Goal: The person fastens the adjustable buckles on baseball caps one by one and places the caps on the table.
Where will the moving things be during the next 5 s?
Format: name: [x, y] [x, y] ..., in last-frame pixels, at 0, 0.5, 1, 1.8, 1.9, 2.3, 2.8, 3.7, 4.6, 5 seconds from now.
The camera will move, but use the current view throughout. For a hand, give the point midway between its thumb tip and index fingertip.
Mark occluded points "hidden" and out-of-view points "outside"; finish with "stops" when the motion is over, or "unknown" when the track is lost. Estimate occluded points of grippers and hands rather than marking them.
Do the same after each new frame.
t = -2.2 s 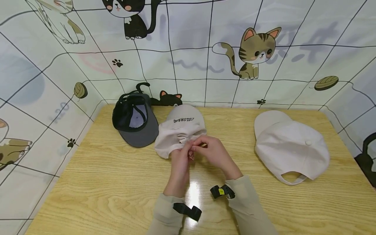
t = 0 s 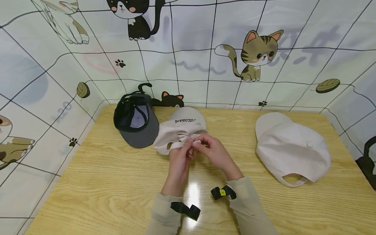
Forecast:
left hand: [194, 143] [195, 143] [195, 143] [196, 144] [196, 143] [196, 144] [195, 145] [195, 143] [180, 134] [176, 134]
right hand: [196, 145] [196, 143] [195, 144] [196, 144] [196, 144] [195, 145] [195, 145] [197, 145] [205, 134] [205, 134]

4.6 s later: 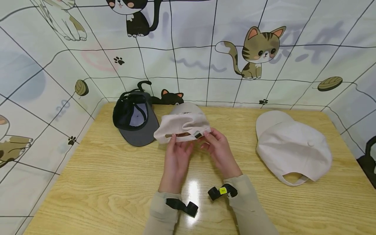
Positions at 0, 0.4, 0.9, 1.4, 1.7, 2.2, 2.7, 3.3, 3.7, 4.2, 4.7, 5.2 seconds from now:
beige COLORADO baseball cap: [183, 123] [182, 122] [181, 122] [182, 121] [182, 122] [182, 123] [184, 123] [189, 124] [192, 124] [195, 126] [199, 126] [199, 126]
left hand: [179, 132] [176, 132] [172, 134] [183, 134] [198, 138] [196, 139] [190, 137] [185, 137] [184, 136] [181, 136] [187, 138] [187, 136]
right hand: [205, 133] [205, 133] [201, 138] [201, 138] [202, 136] [201, 138] [206, 133] [217, 129] [221, 128] [223, 128] [228, 127] [227, 131]

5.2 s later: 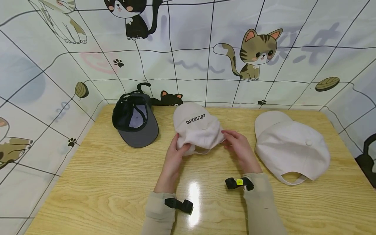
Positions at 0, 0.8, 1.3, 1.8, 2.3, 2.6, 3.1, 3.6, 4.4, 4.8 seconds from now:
navy COLORADO baseball cap: [135, 119] [135, 119] [135, 119] [135, 119] [135, 119] [134, 118] [140, 116] [149, 109] [164, 131] [174, 138]
left hand: [186, 137] [188, 137] [180, 131] [164, 127] [154, 130] [153, 130] [145, 129] [135, 126] [125, 122] [141, 123]
right hand: [225, 132] [230, 134] [233, 127] [234, 122] [234, 121] [231, 122] [228, 124] [227, 123] [219, 123] [207, 138]

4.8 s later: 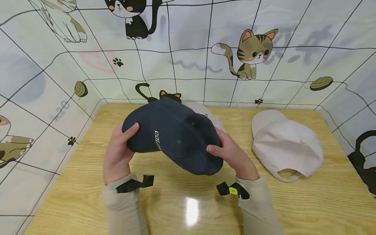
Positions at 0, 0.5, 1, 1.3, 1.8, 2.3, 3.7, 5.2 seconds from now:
beige COLORADO baseball cap: [208, 116] [208, 116] [208, 116] [200, 129] [197, 129] [165, 128] [149, 128] [149, 128]
navy COLORADO baseball cap: [175, 135] [210, 134] [248, 131] [265, 127] [263, 127] [246, 127] [210, 118] [213, 123]
left hand: [142, 121] [164, 112] [198, 118] [211, 137] [196, 140] [159, 135] [209, 136] [219, 153]
right hand: [206, 134] [241, 120] [279, 115] [296, 113] [292, 111] [265, 111] [228, 115] [218, 131]

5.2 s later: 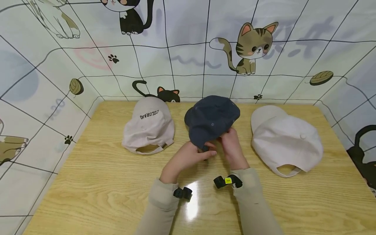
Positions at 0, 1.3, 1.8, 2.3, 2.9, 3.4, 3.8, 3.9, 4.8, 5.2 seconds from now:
navy COLORADO baseball cap: [211, 120] [192, 109] [194, 112] [193, 112] [190, 110] [189, 110] [188, 111] [188, 111] stops
left hand: [218, 150] [200, 129] [212, 149] [206, 134] [195, 125] [198, 125] [197, 126] [197, 126] [199, 129] [202, 132]
right hand: [217, 127] [214, 126] [216, 124] [216, 123] [211, 124] [209, 124] [208, 126] [208, 126] [204, 130] [202, 132]

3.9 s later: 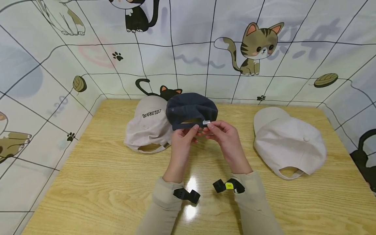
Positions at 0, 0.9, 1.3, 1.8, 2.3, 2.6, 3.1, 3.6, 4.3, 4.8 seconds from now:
left hand: [200, 125] [202, 128] [205, 131] [203, 133] [202, 131] [202, 133] [199, 133] stops
right hand: [211, 126] [207, 129] [204, 132] [201, 134] stops

